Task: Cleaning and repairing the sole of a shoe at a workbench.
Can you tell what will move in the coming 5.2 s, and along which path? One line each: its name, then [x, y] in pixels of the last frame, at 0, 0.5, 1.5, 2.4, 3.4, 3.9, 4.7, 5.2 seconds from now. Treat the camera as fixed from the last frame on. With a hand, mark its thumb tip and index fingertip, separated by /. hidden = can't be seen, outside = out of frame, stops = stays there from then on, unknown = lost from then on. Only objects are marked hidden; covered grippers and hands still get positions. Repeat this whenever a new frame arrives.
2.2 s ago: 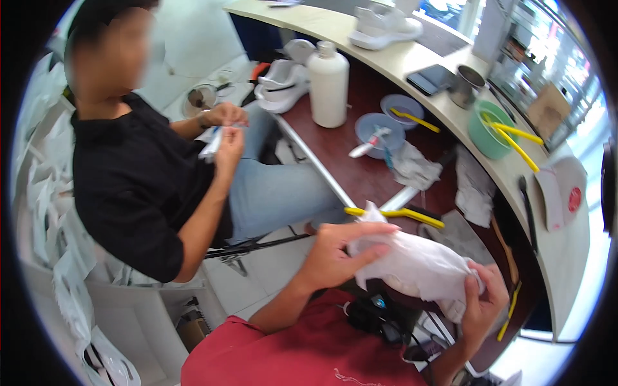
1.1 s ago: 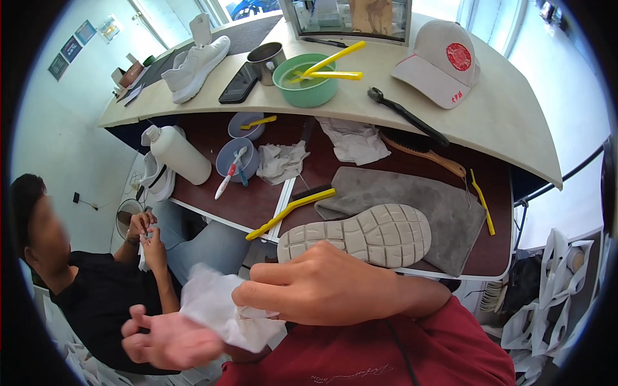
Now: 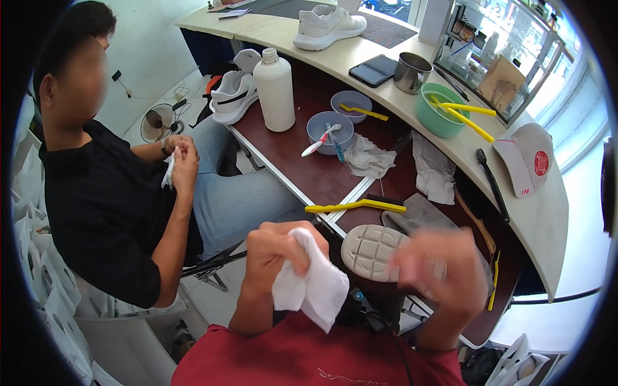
white tissue: [314, 283] [316, 255] [359, 225] [405, 238] [459, 271] [349, 223] [435, 241] [442, 202]
thin metal pick: [381, 186] [384, 183] [371, 226] hidden hidden [382, 242] hidden hidden
left hand: [315, 265]/[303, 277] [291, 231]/[306, 250] [335, 235]/[349, 188] [410, 297]/[438, 277] [496, 270]/[469, 272] [365, 221]/[379, 172] [367, 193]/[358, 140] [298, 93]/[261, 82]
right hand: [397, 270]/[397, 266] [384, 190]/[393, 190] [385, 232]/[394, 231] [410, 250]/[413, 230] [439, 255]/[433, 260] [402, 258]/[408, 241] [463, 241]/[445, 223] [441, 206]/[441, 183]

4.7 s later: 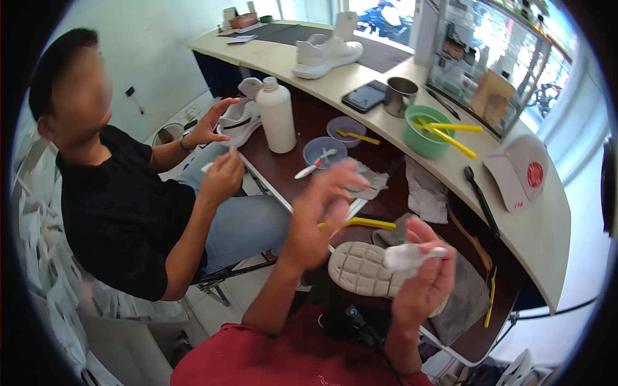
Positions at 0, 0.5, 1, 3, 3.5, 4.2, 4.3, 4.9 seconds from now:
white tissue: [409, 256] [423, 219] [419, 215] [395, 217] [407, 221] [451, 246] [457, 254] [460, 302]
white plastic bottle: [276, 117] [275, 117] [316, 141] [331, 162] [337, 182] [292, 178] [290, 172] [301, 173]
left hand: [347, 212]/[340, 164] [296, 120]/[263, 109] [332, 164]/[324, 115] [325, 171]/[357, 159] [332, 200]/[350, 159] [310, 194]/[286, 164] [306, 186]/[283, 161] [399, 315]/[421, 258]
right hand: [437, 255]/[421, 238] [421, 223]/[423, 201] [415, 217]/[416, 209] [388, 213]/[390, 209] [402, 214]/[403, 210] [447, 243]/[449, 240] [458, 250]/[460, 249] [455, 296]/[458, 296]

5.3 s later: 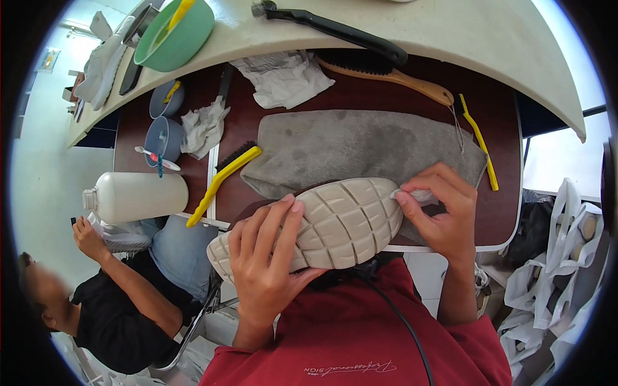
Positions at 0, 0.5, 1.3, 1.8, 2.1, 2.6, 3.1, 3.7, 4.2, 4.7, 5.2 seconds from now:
maroon shoe with beige sole: [314, 228] [310, 229] [310, 224] [309, 223] [310, 223] [309, 227] [291, 233] [285, 234] [288, 233] [283, 232] [292, 228]
white tissue: [419, 197] [418, 193] [411, 184] [401, 189] [413, 186] [404, 189] [309, 226] [320, 217] [340, 203] [319, 215] [341, 202]
left hand: [333, 266]/[295, 208] [329, 263]/[301, 204] [324, 258]/[300, 198] [323, 256]/[300, 197] [289, 267]/[257, 213] [279, 274]/[252, 225] [282, 270]/[257, 222] stops
right hand: [403, 197]/[410, 191] [406, 193]/[413, 187] [399, 192]/[414, 194] [393, 191]/[405, 189] [395, 189]/[407, 185] [380, 193]/[389, 189] [323, 219]/[323, 212] [319, 218]/[320, 214] [333, 203]/[337, 199] [315, 215]/[317, 208] [326, 201]/[337, 194]

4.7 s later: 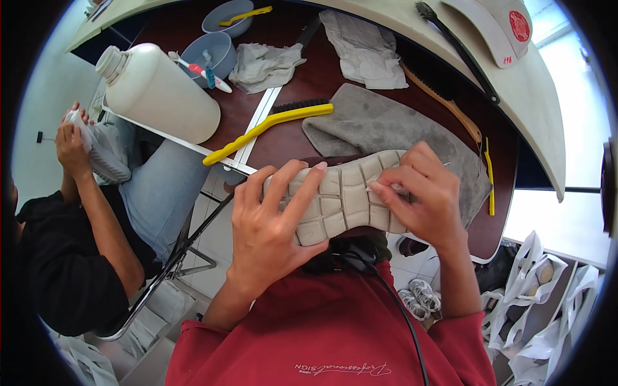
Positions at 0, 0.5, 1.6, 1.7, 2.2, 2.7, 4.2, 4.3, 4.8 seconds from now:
maroon shoe with beige sole: [340, 198] [352, 196] [377, 202] [354, 210] [354, 210] [354, 210] [350, 198] [351, 201] [348, 203]
white tissue: [386, 188] [406, 183] [433, 204] [418, 210] [401, 208] [399, 203] [439, 196] [441, 191] [448, 202]
left hand: [311, 235]/[322, 172] [308, 237]/[316, 174] [334, 219]/[327, 185] [361, 217]/[360, 193] [393, 200]/[389, 185] [387, 194]/[385, 180] [309, 253]/[271, 178] [309, 256]/[272, 180] [302, 254]/[267, 181]
right hand: [379, 188]/[388, 181] [392, 178]/[404, 175] [448, 185]/[441, 173] [434, 193]/[428, 178] [419, 194]/[411, 182] [413, 185]/[401, 163] [440, 199]/[442, 198] [443, 194]/[446, 193] [437, 201]/[442, 197]

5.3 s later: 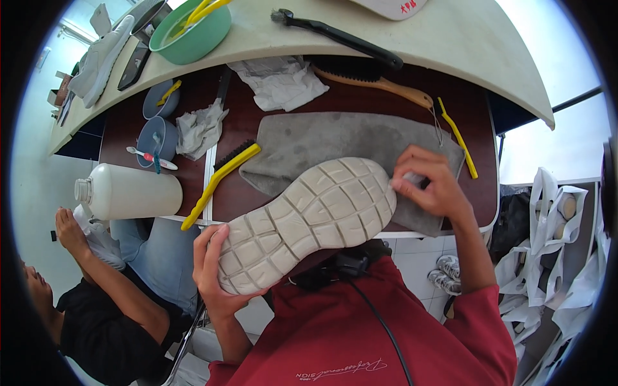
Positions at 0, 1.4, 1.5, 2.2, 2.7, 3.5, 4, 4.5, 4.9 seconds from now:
maroon shoe with beige sole: [304, 224] [301, 246] [303, 247] [303, 238] [300, 236] [298, 228] [300, 222] [300, 217] [300, 213]
white tissue: [408, 180] [348, 227] [353, 227] [363, 217] [333, 225] hidden hidden [402, 173] [402, 166]
thin metal pick: hidden [386, 245] [393, 243] [396, 236] [365, 245] [359, 245] hidden hidden hidden
left hand: [279, 280]/[224, 229] [292, 295]/[266, 263] [290, 295]/[266, 265] [301, 294]/[253, 254] [295, 295]/[243, 254] [291, 302]/[247, 262] [286, 294]/[252, 261] [280, 289]/[243, 251] [274, 285]/[236, 244]
right hand: [394, 187]/[399, 181] [352, 231]/[359, 233] [355, 231]/[366, 234] [362, 221]/[377, 225] [336, 228]/[342, 232] [335, 234]/[346, 233] [353, 225]/[360, 222] [398, 173]/[406, 170] [390, 169]/[397, 160]

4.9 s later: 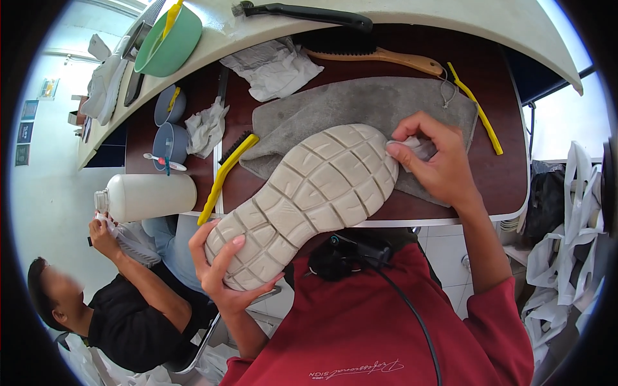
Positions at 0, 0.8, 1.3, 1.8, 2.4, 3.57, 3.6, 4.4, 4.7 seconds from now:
maroon shoe with beige sole: [301, 203] [299, 221] [300, 217] [298, 200] stops
white tissue: [409, 145] [324, 210] [339, 198] [427, 167] [433, 166] [336, 249] [338, 251] [228, 146] [224, 151]
white plastic bottle: [148, 196] [148, 196] [148, 196] [148, 196] [148, 196] [148, 196] [148, 196] [156, 203] [162, 196]
left hand: [281, 276]/[238, 236] [299, 294]/[257, 260] [290, 281]/[259, 252] [289, 268]/[242, 232] [238, 286]/[224, 270] [321, 244]/[309, 234] [318, 245]/[306, 236] [175, 197]/[135, 201] [179, 194]/[131, 190]
right hand: [395, 149]/[403, 138] [335, 218]/[330, 217] [352, 218]/[341, 216] [414, 161]/[424, 152] [437, 167]/[442, 146] [333, 248]/[322, 224] [329, 250]/[317, 226] [229, 159]/[222, 143] [223, 155]/[215, 144]

